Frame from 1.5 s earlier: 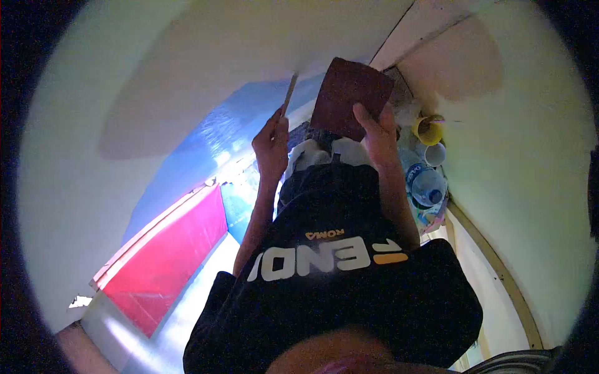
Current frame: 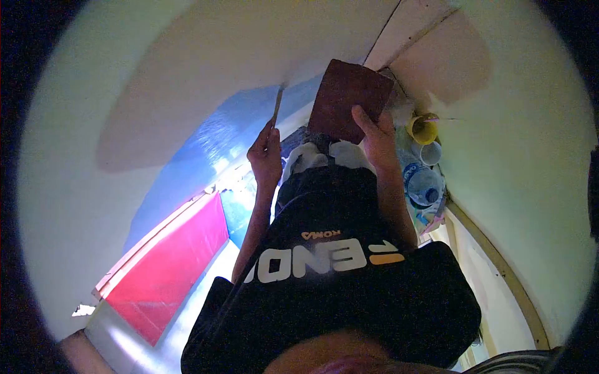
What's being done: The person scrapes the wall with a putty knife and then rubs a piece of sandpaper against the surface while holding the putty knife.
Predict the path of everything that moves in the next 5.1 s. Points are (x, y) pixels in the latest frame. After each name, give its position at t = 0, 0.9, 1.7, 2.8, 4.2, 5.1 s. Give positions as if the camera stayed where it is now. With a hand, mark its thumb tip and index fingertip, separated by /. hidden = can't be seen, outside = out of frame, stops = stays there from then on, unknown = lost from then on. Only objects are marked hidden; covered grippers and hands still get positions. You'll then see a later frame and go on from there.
putty knife with yellow handle: (276, 112) (280, 106) (278, 107) (277, 111) (278, 112) (303, 124)
dark red sandpaper sheet: (348, 100) (346, 100) (358, 104) (358, 101) (349, 115) (313, 174)
left hand: (277, 131)/(274, 122) (276, 129)/(273, 119) (274, 126)/(271, 116) (276, 128)/(273, 118) (276, 131)/(275, 123) (287, 137)/(303, 128)
right hand: (353, 109)/(359, 93) (349, 112)/(356, 92) (363, 111)/(364, 93) (360, 111)/(360, 99) (353, 123)/(355, 100) (290, 161)/(292, 146)

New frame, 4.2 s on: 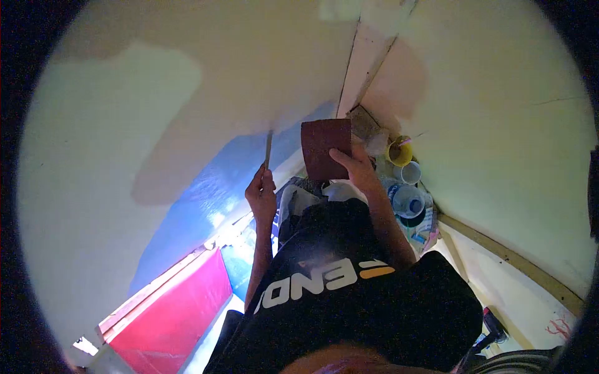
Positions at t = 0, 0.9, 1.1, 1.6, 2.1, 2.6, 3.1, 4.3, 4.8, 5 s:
putty knife with yellow handle: (268, 156) (290, 164) (302, 173) (287, 172) (271, 158) (266, 164) (270, 161) stops
dark red sandpaper sheet: (327, 149) (304, 206) (285, 203) (252, 206) (239, 216) (238, 211) (238, 207) stops
left hand: (268, 172)/(266, 166) (277, 175)/(291, 168) (267, 191)/(276, 184) (249, 217)/(247, 204) (240, 228)/(238, 213) (240, 224)/(238, 209) (240, 221)/(240, 211) stops
right hand: (331, 155)/(330, 136) (283, 197)/(283, 185) (278, 188)/(281, 183) (274, 178)/(273, 174) (259, 172)/(279, 150) (254, 175)/(274, 151) (259, 172)/(279, 148) (261, 166)/(281, 141) (256, 173)/(277, 146) (259, 172)/(278, 145)

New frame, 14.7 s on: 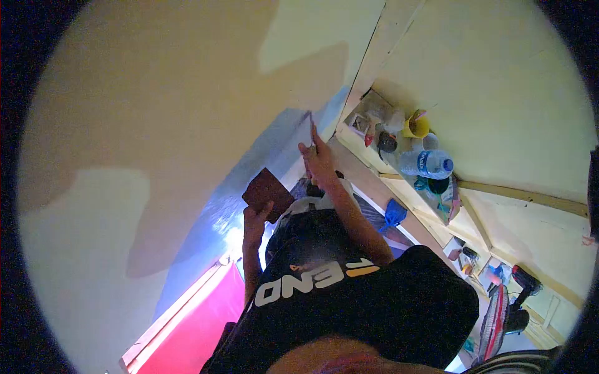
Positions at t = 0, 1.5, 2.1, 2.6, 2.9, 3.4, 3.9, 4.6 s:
putty knife with yellow handle: (312, 139) (318, 134) (320, 134) (321, 132) (324, 130) (325, 130) (313, 141) (322, 132)
dark red sandpaper sheet: (268, 194) (277, 192) (279, 191) (281, 190) (283, 189) (283, 189) (285, 191) (280, 194)
left hand: (272, 203)/(271, 201) (281, 204)/(279, 201) (284, 203)/(281, 201) (285, 201)/(283, 199) (286, 199)/(285, 197) (287, 201)/(285, 198) (290, 202)/(288, 199) (286, 203)/(284, 203)
right hand: (300, 147)/(313, 123) (306, 143)/(318, 121) (310, 140)/(321, 121) (310, 135)/(323, 119) (313, 134)/(326, 115) (314, 134)/(324, 116) (301, 148)/(313, 125) (311, 135)/(321, 120)

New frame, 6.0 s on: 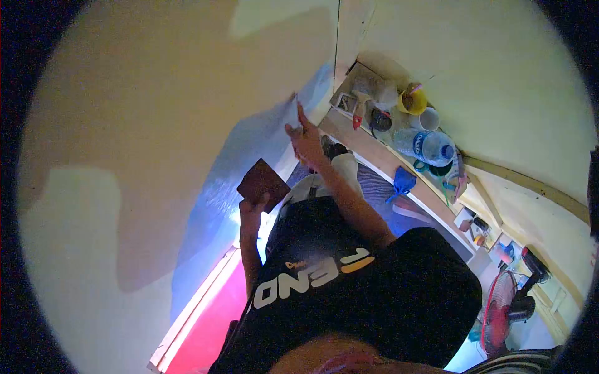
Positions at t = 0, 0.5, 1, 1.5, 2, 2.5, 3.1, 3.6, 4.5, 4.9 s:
putty knife with yellow handle: (299, 122) (295, 142) (294, 127) (298, 121) (297, 119) (296, 126) (295, 128) (298, 121) (297, 124) (295, 130)
left hand: (267, 195)/(266, 196) (265, 202)/(264, 204) (263, 203)/(263, 207) (262, 200)/(261, 205) (264, 200)/(263, 203) (263, 199)/(261, 201) (271, 197)/(270, 198) (271, 203)/(269, 209) (271, 204)/(270, 206) (272, 204)/(272, 205)
right hand: (287, 129)/(299, 106) (284, 153)/(293, 122) (280, 139)/(292, 112) (285, 129)/(299, 103) (286, 126)/(299, 101) (285, 135)/(297, 107) (283, 137)/(295, 108) (285, 129)/(298, 104) (284, 136)/(295, 108) (283, 139)/(292, 111)

